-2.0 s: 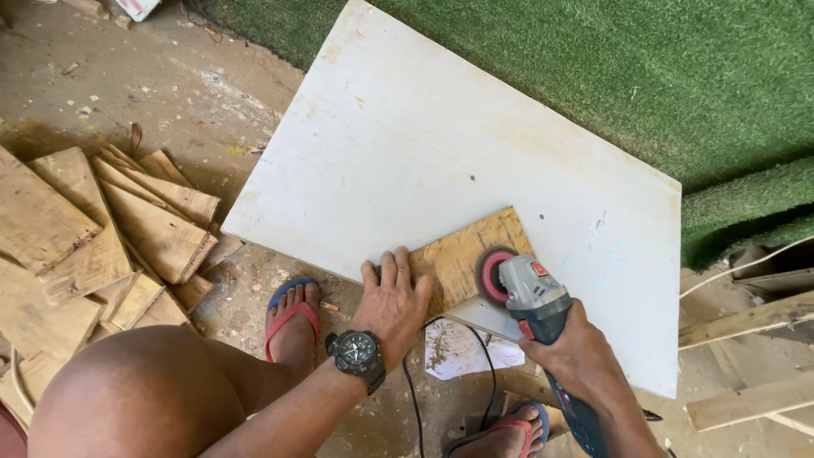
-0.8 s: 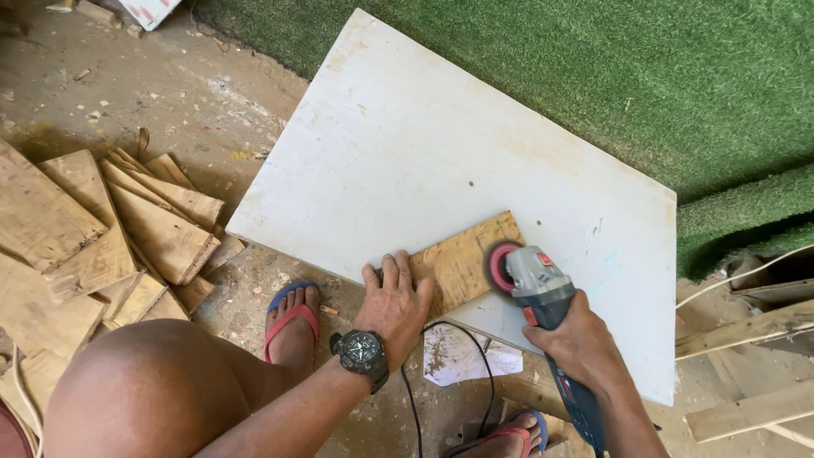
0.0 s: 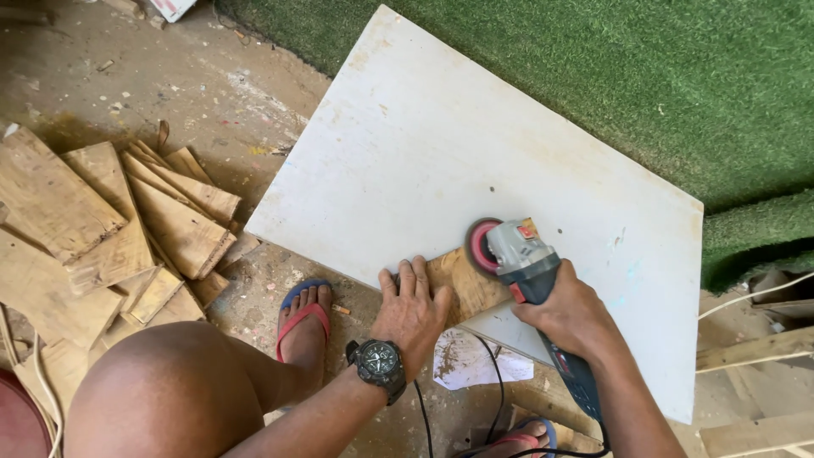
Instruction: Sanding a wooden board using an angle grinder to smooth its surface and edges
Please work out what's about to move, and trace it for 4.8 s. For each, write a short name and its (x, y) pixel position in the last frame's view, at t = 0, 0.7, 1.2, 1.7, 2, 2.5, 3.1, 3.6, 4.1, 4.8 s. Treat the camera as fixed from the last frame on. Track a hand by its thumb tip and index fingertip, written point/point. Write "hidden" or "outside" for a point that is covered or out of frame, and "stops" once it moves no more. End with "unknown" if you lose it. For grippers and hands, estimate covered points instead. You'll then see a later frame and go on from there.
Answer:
blue and silver angle grinder: (537, 288) (566, 276) (567, 315) (588, 297) (557, 335) (564, 343) (542, 356) (551, 359) (575, 347) (572, 343)
right hand: (511, 311)/(546, 274) (537, 293)/(572, 264) (533, 330)/(570, 298) (555, 309)/(595, 286) (530, 349)/(567, 318) (536, 360)/(570, 324) (518, 377)/(549, 338) (525, 379)/(560, 346) (543, 361)/(583, 327) (542, 362)/(577, 323)

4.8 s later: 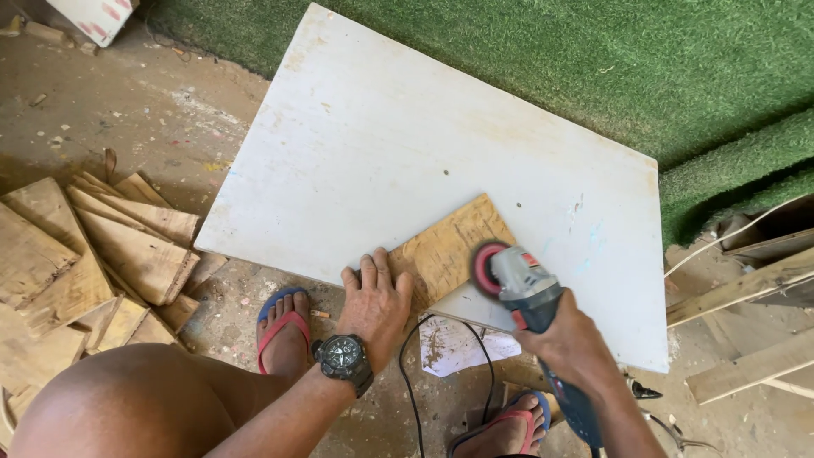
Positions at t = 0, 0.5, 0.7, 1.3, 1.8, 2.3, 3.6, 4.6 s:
blue and silver angle grinder: (539, 316) (611, 314) (678, 354) (702, 437) (715, 452) (692, 446) (541, 350) (578, 334)
short wooden board: (444, 254) (446, 266) (448, 258) (481, 258) (493, 272) (506, 285) (442, 299) (434, 299)
left hand: (392, 309)/(393, 292) (407, 331)/(398, 292) (405, 334)/(405, 269) (463, 373)/(474, 353) (414, 275)/(476, 210) (447, 323)/(445, 248) (403, 314)/(405, 311) (397, 321)/(401, 314)
right hand: (511, 338)/(544, 296) (577, 317)/(613, 285) (650, 350)/(665, 323) (719, 435)/(698, 400) (726, 455)/(703, 419) (703, 446)/(649, 420) (514, 370)/(549, 341) (550, 346)/(594, 324)

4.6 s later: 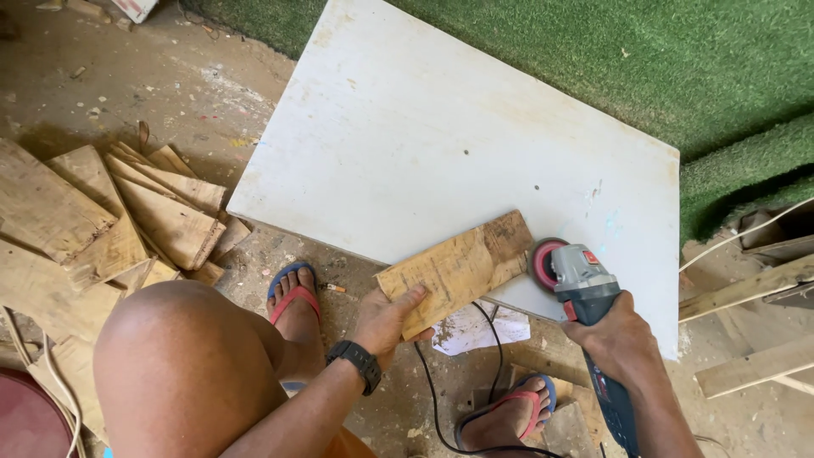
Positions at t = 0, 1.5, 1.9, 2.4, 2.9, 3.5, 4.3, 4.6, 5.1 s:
blue and silver angle grinder: (593, 318) (577, 317) (580, 301) (568, 317) (580, 314) (560, 298) (543, 300) (570, 280) (568, 274)
right hand: (564, 327)/(610, 310) (544, 331)/(585, 300) (549, 314)/(588, 285) (537, 334)/(574, 295) (546, 329)/(588, 293) (530, 317)/(566, 284) (517, 318)/(549, 282) (539, 294)/(580, 264) (538, 286)/(581, 262)

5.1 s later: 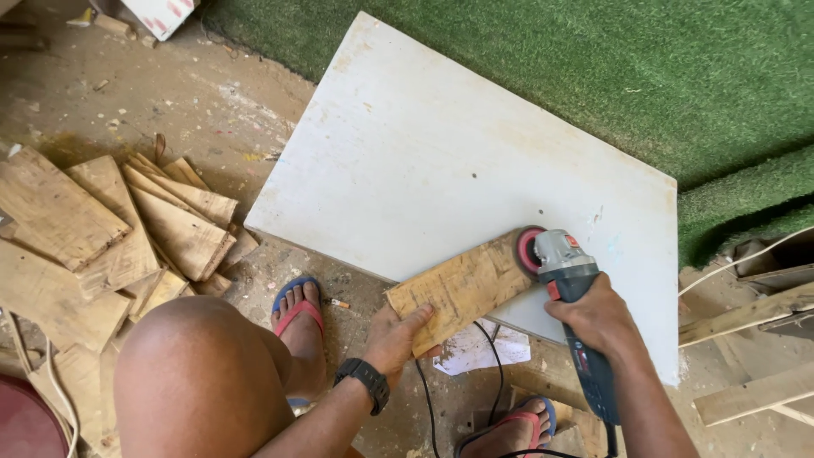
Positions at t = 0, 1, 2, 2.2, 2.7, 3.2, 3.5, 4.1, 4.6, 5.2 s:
blue and silver angle grinder: (574, 298) (552, 288) (559, 301) (566, 296) (552, 305) (554, 298) (587, 314) (578, 312) (548, 318) (567, 326)
right hand: (544, 308)/(585, 286) (522, 307)/(553, 272) (530, 317)/(561, 285) (538, 311)/(572, 279) (526, 316)/(555, 286) (527, 317)/(558, 284) (555, 326)/(593, 299) (550, 322)/(588, 296) (525, 335)/(557, 301) (540, 344)/(574, 310)

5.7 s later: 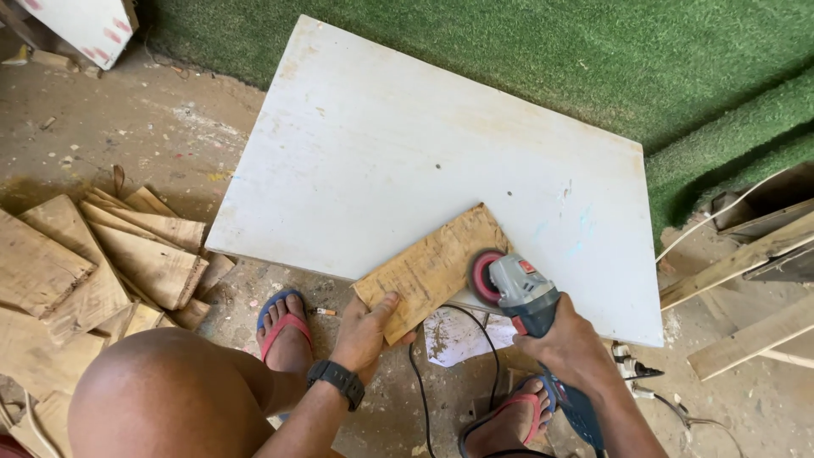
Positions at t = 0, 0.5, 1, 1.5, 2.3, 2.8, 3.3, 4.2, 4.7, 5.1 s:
blue and silver angle grinder: (538, 321) (537, 316) (607, 310) (567, 354) (533, 282) (481, 297) (526, 286) (534, 286) (520, 286) (532, 281)
short wooden board: (432, 272) (428, 275) (430, 279) (429, 281) (437, 296) (438, 292) stops
left hand: (390, 299)/(394, 291) (387, 301)/(389, 290) (383, 301)/(380, 292) (387, 312)/(382, 286) (391, 327)/(384, 305) (390, 329)/(388, 304) stops
right hand: (511, 344)/(542, 302) (511, 338)/(542, 297) (575, 312)/(603, 282) (536, 367)/(563, 328) (507, 306)/(540, 269) (468, 330)/(497, 285) (503, 310)/(532, 278) (511, 305)/(542, 272) (495, 308)/(527, 270) (507, 304)/(539, 270)

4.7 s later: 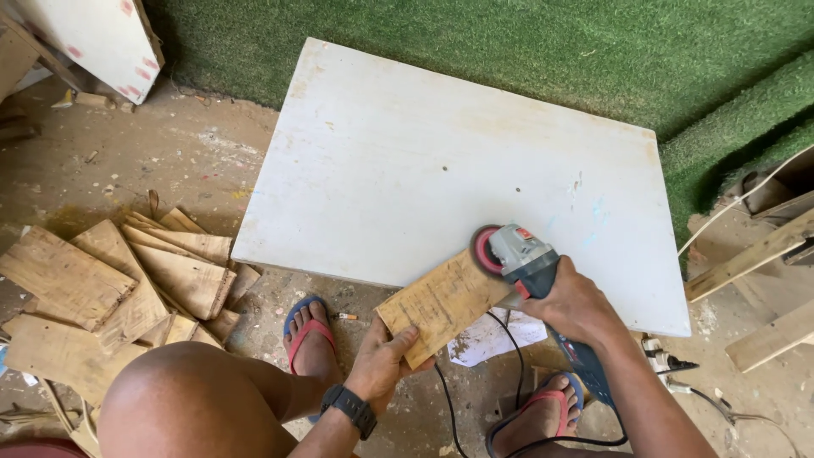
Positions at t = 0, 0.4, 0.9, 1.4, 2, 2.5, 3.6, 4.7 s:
blue and silver angle grinder: (542, 284) (553, 278) (598, 280) (627, 313) (551, 339) (520, 337) (566, 346) (524, 338)
short wooden board: (453, 296) (454, 294) (456, 292) (443, 239) (462, 249) (481, 238) (471, 228) (483, 231)
left hand: (411, 333)/(407, 308) (411, 330)/(408, 306) (408, 326)/(405, 302) (393, 297)/(396, 260) (397, 268)/(429, 252) (419, 260)/(440, 239) (421, 252)/(431, 233) (402, 268)/(443, 236)
right hand: (517, 307)/(548, 267) (530, 303)/(561, 266) (565, 288)/(600, 265) (609, 318)/(613, 296) (529, 360)/(542, 305) (497, 365)/(521, 310) (528, 385)/(572, 307) (495, 373)/(523, 308)

